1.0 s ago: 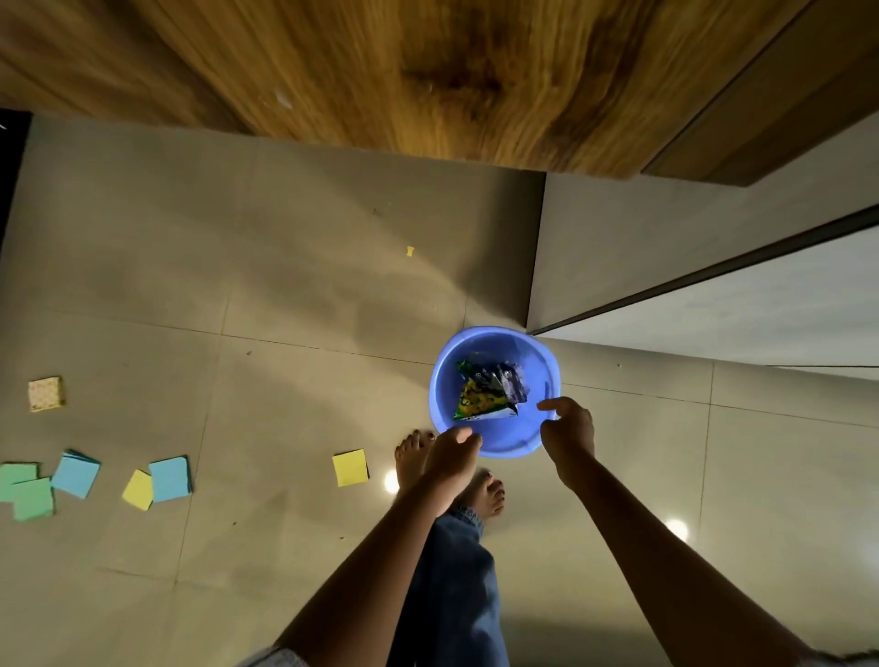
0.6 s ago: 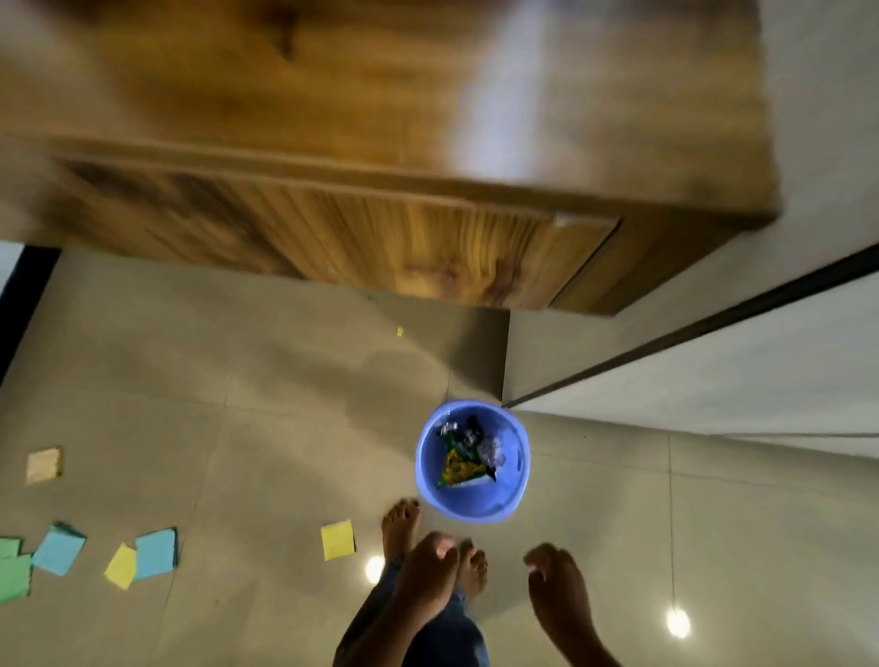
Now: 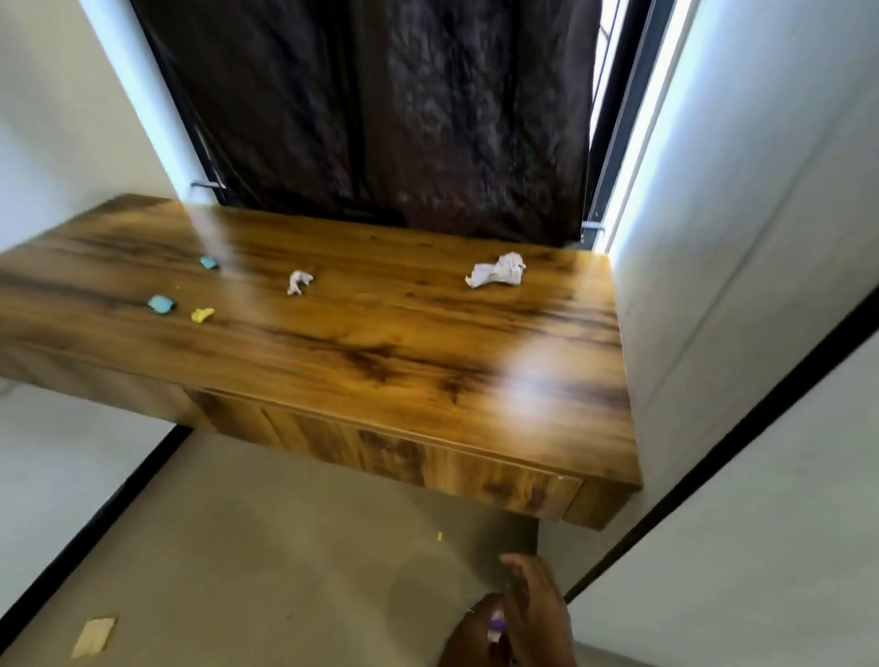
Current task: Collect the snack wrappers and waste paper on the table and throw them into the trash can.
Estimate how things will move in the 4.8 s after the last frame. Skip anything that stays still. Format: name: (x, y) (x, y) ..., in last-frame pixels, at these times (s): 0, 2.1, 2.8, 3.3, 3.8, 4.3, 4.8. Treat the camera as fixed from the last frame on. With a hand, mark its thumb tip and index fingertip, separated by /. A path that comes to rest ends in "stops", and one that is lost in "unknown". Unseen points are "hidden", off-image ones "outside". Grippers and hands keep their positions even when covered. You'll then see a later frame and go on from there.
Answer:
large crumpled white paper: (496, 271) (268, 330) (161, 293) (69, 280) (111, 295) (129, 300) (128, 303)
small crumpled white paper: (299, 282) (299, 282) (186, 275) (93, 270) (122, 273) (148, 276) (147, 277)
small crumpled blue paper: (209, 263) (209, 263) (209, 263) (208, 264) (107, 266) (134, 281) (132, 283)
crumpled yellow paper: (202, 315) (202, 315) (202, 315) (202, 315) (202, 315) (202, 315) (178, 294)
left hand: outside (282, 300)/(290, 301) (165, 263)/(182, 262) (84, 250)/(94, 252) (109, 253)/(133, 253) (126, 257)/(155, 265) (124, 259)/(151, 263)
right hand: (508, 595)/(492, 549) (295, 274)/(285, 270) unknown

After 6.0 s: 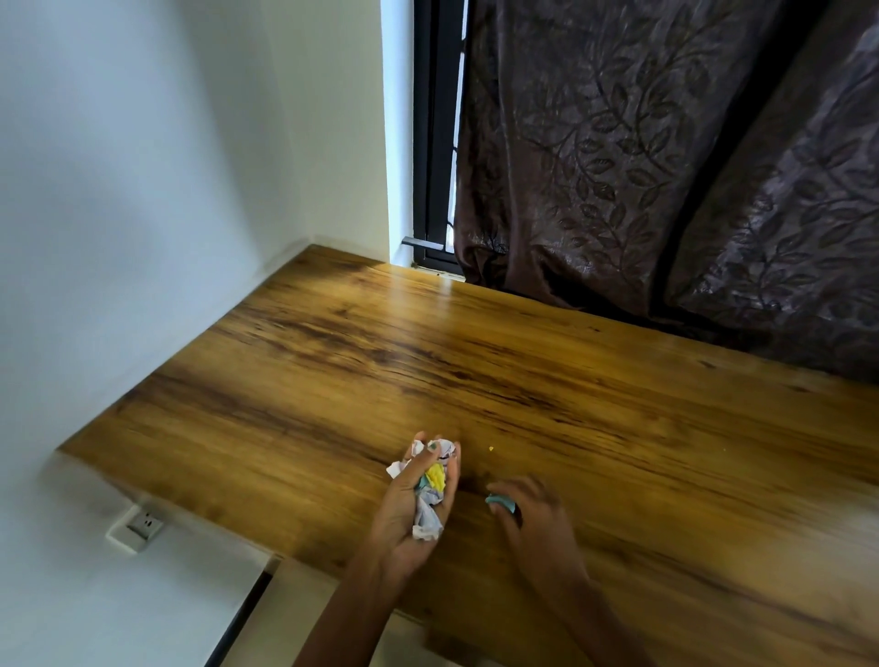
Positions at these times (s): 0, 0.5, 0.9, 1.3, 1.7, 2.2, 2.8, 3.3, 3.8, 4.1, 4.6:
large crumpled white paper: (427, 514) (439, 530) (430, 527) (425, 520) (429, 520) (468, 523) outside outside outside outside hidden
small crumpled white paper: (442, 448) (442, 452) (442, 455) (438, 451) (441, 452) (483, 454) outside outside hidden hidden hidden
larger crumpled blue paper: (501, 505) (448, 458) (442, 472) (441, 468) (444, 470) (483, 474) outside outside outside outside hidden
crumpled yellow paper: (435, 476) (446, 489) (435, 490) (431, 487) (434, 488) (473, 490) outside outside outside outside hidden
left hand: (441, 454)/(441, 434) (440, 465)/(457, 439) (456, 458)/(441, 440) (443, 463)/(437, 442) (441, 465)/(441, 442) (484, 465)/(482, 445) outside outside outside outside outside
right hand: (489, 500)/(481, 477) (450, 456)/(446, 445) (447, 469)/(434, 463) (515, 450)/(510, 436) (488, 443)/(481, 436) (532, 462)/(523, 453) outside outside outside outside outside

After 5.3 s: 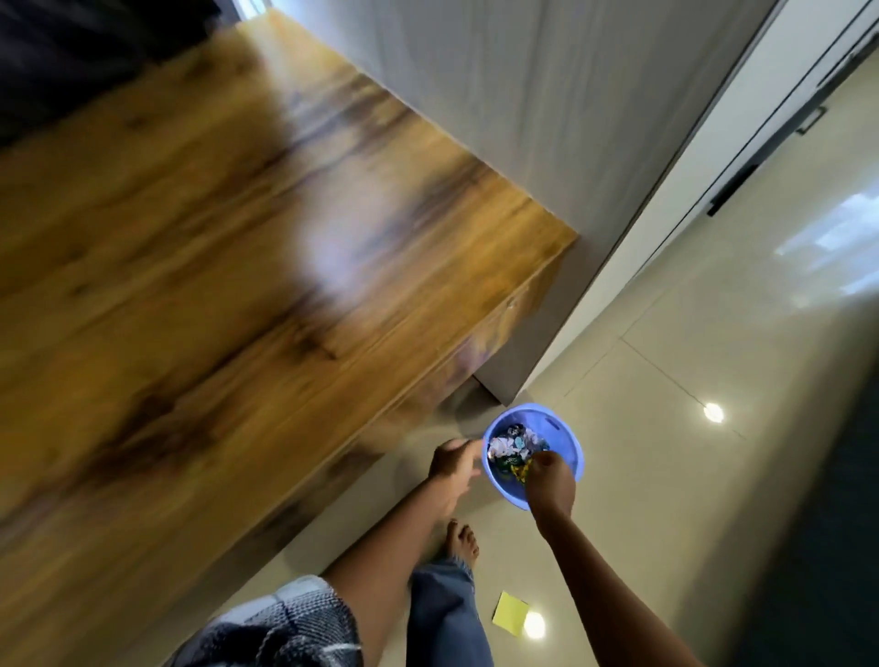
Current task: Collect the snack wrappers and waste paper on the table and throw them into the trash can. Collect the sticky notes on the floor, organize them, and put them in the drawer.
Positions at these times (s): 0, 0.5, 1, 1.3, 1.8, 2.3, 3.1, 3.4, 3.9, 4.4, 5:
left hand: (483, 445)/(488, 450) (327, 607)/(312, 559) outside outside outside outside outside outside outside outside outside
right hand: (539, 475)/(528, 475) (421, 601)/(421, 560) (337, 649)/(333, 596) outside/(352, 648) outside outside outside outside outside outside outside

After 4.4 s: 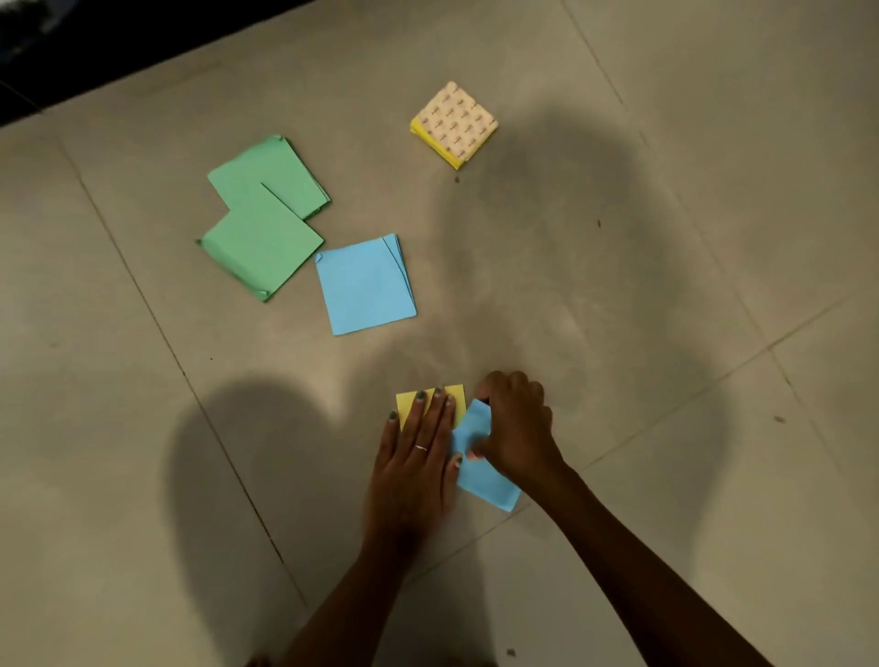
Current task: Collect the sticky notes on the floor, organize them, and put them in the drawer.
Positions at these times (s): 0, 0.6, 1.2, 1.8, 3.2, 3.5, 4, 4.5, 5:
blue sticky notes: (488, 459) (496, 447) (393, 348) (359, 365) (363, 372) (361, 370) (340, 410) (338, 411) hidden
blue sticky notes: (365, 285) (365, 285) (365, 285) (368, 283) (356, 368) (354, 367) hidden hidden hidden
green sticky notes: (265, 217) (265, 217) (265, 217) (265, 217) (263, 218) (291, 214) (353, 361) (355, 358) (351, 407)
patterned yellow sticky note pad: (455, 124) (455, 124) (455, 124) (455, 124) (455, 124) (455, 124) (455, 124) (446, 114) (347, 359)
left hand: (453, 450)/(443, 402) (459, 451)/(446, 401) (374, 342)/(379, 335) (337, 358)/(337, 353) (338, 345)/(340, 350) (339, 343)/(336, 355) (342, 341)/(340, 349) (345, 343)/(340, 343) (323, 329)/(339, 349)
right hand: (467, 446)/(480, 397) (488, 405)/(485, 401) (387, 298)/(385, 282) (370, 283)/(397, 239) (270, 242)/(307, 189) (306, 230)/(307, 218) (354, 347)/(388, 340) (460, 137)/(462, 121) (367, 413)/(353, 365)

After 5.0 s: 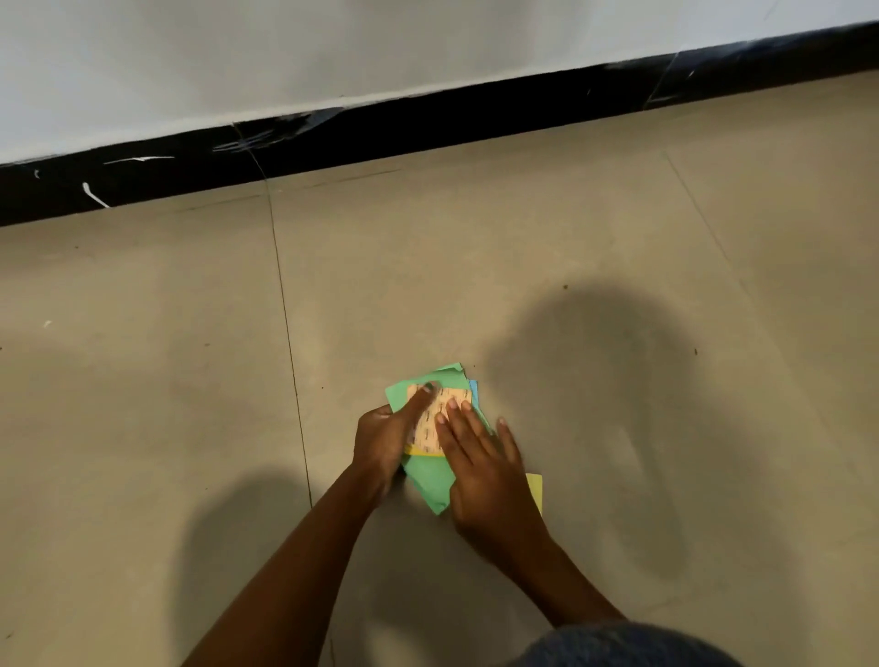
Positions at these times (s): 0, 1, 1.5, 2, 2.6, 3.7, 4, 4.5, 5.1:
green sticky notes: (434, 465) (538, 501) (649, 618) (658, 654) outside hidden hidden hidden hidden
patterned yellow sticky note pad: (437, 419) (562, 428) (661, 547) (682, 587) outside hidden hidden hidden hidden
yellow sticky notes: (533, 492) (567, 474) (666, 600) (684, 640) outside hidden hidden hidden hidden
left hand: (429, 385)/(435, 407) (554, 421)/(556, 445) (662, 579)/(653, 543) (676, 614)/(667, 571) outside unknown
right hand: (448, 475)/(441, 426) (559, 454)/(583, 434) outside outside outside unknown

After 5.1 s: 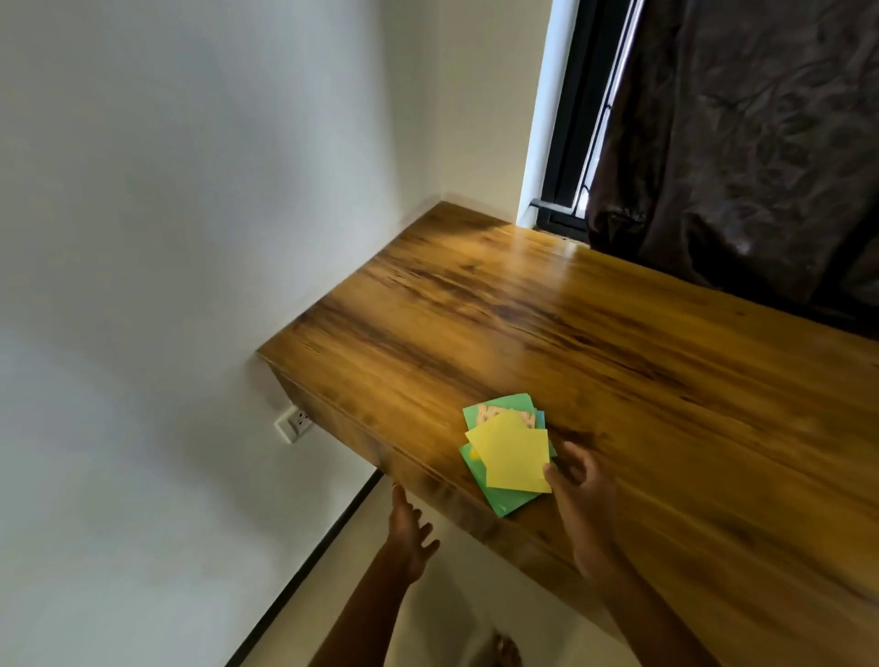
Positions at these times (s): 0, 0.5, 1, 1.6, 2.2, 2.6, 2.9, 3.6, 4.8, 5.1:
patterned yellow sticky note pad: (500, 415) (500, 415) (500, 415) (500, 415) (500, 415) (500, 415) (500, 415) (500, 415) (478, 389) (398, 428)
yellow sticky notes: (492, 436) (492, 436) (492, 436) (492, 436) (492, 436) (492, 436) (497, 438) (403, 440) (394, 444) (376, 446)
yellow sticky notes: (518, 459) (515, 455) (511, 458) (504, 464) (505, 454) (446, 472) (396, 449) (379, 434) (372, 437) (350, 438)
wooden drawer: (419, 488) (432, 499) (395, 562) (367, 583) stops
left hand: (403, 480)/(415, 501) (396, 471)/(439, 493) (336, 552)/(391, 582) (163, 578)/(178, 574) (467, 488)/(478, 457) (464, 470)/(467, 466) (412, 451)/(412, 447) (390, 400)/(422, 432) (397, 433)/(398, 435) (382, 399)/(414, 428)
right hand: (544, 462)/(563, 445) (550, 471)/(561, 449) (560, 476)/(570, 457) (555, 492)/(571, 475) (537, 469)/(547, 471) (483, 481)/(488, 479) (487, 458)/(519, 429) (413, 505)/(410, 453) (483, 414)/(493, 391) (400, 467)/(391, 427)

